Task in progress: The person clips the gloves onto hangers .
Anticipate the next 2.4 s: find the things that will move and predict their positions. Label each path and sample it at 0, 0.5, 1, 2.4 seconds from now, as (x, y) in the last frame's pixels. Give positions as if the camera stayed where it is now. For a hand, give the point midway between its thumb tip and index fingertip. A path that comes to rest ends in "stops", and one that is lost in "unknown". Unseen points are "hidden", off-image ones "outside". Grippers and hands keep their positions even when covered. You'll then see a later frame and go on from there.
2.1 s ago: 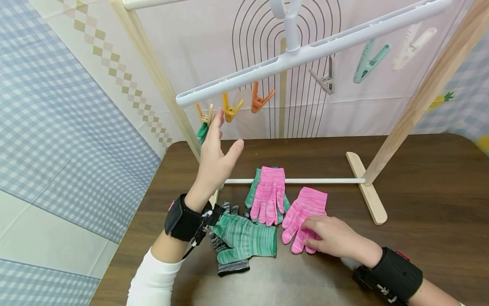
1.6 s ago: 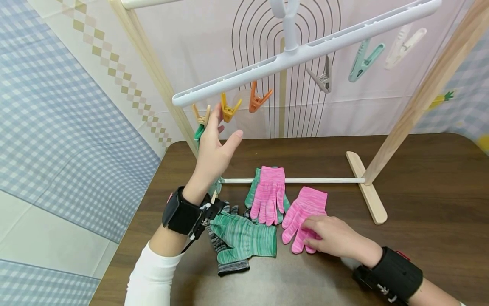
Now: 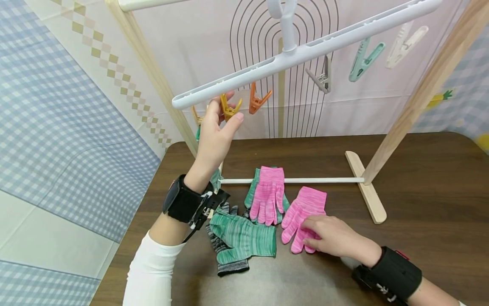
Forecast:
left hand: (239, 103) (240, 102) (244, 104) (248, 112)

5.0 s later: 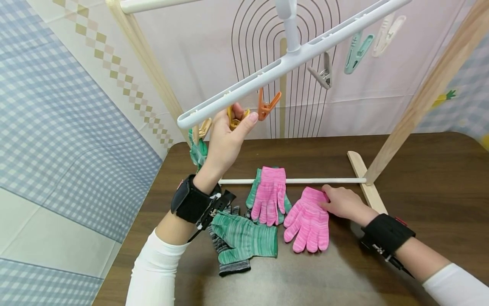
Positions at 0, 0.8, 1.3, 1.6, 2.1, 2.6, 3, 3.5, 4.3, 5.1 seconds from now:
pink knit glove: (309, 219) (308, 219) (308, 219) (308, 219) (307, 219) (308, 223) (309, 224) (307, 221) (301, 199) (277, 190)
white plastic clip hanger: (294, 58) (296, 58) (297, 59) (297, 59) (296, 56) (297, 57) (300, 57) (305, 57) stops
yellow clothes clip: (235, 122) (234, 121) (242, 126) (240, 127) (244, 128) (245, 129) (246, 131) (249, 132) stops
left hand: (251, 117) (253, 111) (244, 106) (243, 107) (247, 112) (246, 113) (248, 113) stops
right hand: (323, 200) (325, 202) (325, 202) (325, 202) (325, 203) (328, 206) (332, 207) (328, 200) (311, 183) (289, 172)

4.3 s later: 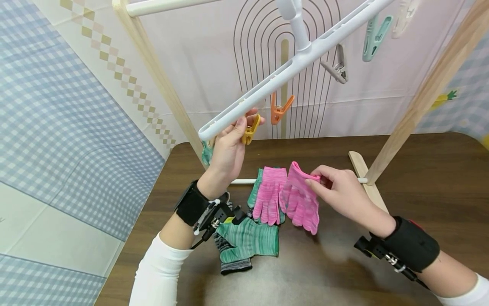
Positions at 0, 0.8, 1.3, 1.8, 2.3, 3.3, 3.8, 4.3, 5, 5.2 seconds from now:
pink knit glove: (301, 198) (276, 189) (267, 186) (262, 183) (259, 178) (258, 173) (257, 171) (258, 168) (251, 164) (252, 163)
yellow clothes clip: (251, 131) (250, 131) (247, 132) (246, 132) (247, 131) (254, 129) (253, 128) (253, 127) (245, 122) (243, 122)
left hand: (252, 113) (251, 114) (249, 113) (249, 113) (249, 113) (254, 118) (254, 118) (254, 121) (249, 120) (247, 123)
right hand: (311, 182) (289, 171) (276, 166) (268, 162) (265, 155) (268, 152) (268, 153) (272, 159) (278, 166) (282, 169)

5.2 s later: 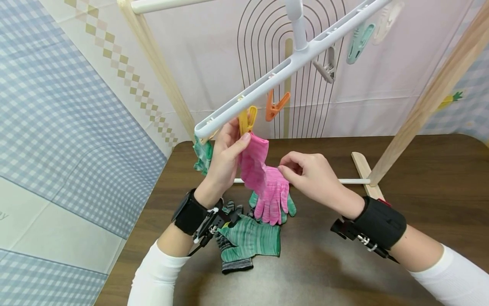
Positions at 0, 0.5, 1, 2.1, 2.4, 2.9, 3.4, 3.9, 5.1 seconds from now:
pink knit glove: (254, 162) (251, 162) (245, 157) stops
left hand: (250, 123) (247, 130) (240, 132) (242, 148) (244, 151) (245, 155) (247, 156) (254, 156) (278, 140)
right hand: (284, 169) (293, 176) (300, 185) (303, 209) (304, 214) (306, 219) stops

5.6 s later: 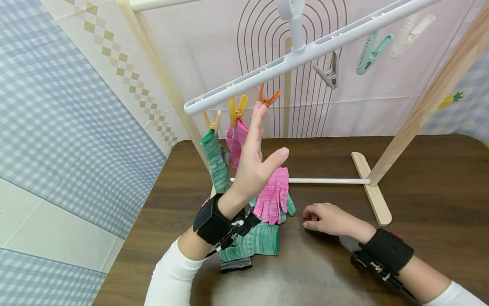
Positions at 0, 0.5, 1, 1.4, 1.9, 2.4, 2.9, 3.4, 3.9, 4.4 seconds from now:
left hand: (276, 127) (272, 115) (270, 105) (269, 99) (269, 93) (270, 86) (269, 85) (272, 85) stops

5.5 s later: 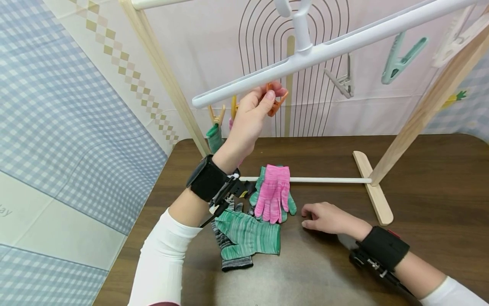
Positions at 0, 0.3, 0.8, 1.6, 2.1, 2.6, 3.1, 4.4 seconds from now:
pink knit glove: (274, 194) (274, 194) (274, 194) (274, 194) (273, 194) (273, 194) (273, 194) (288, 202)
right hand: (304, 220) (303, 218) (299, 207) (291, 180) (288, 181) (287, 181) (287, 181) (304, 194)

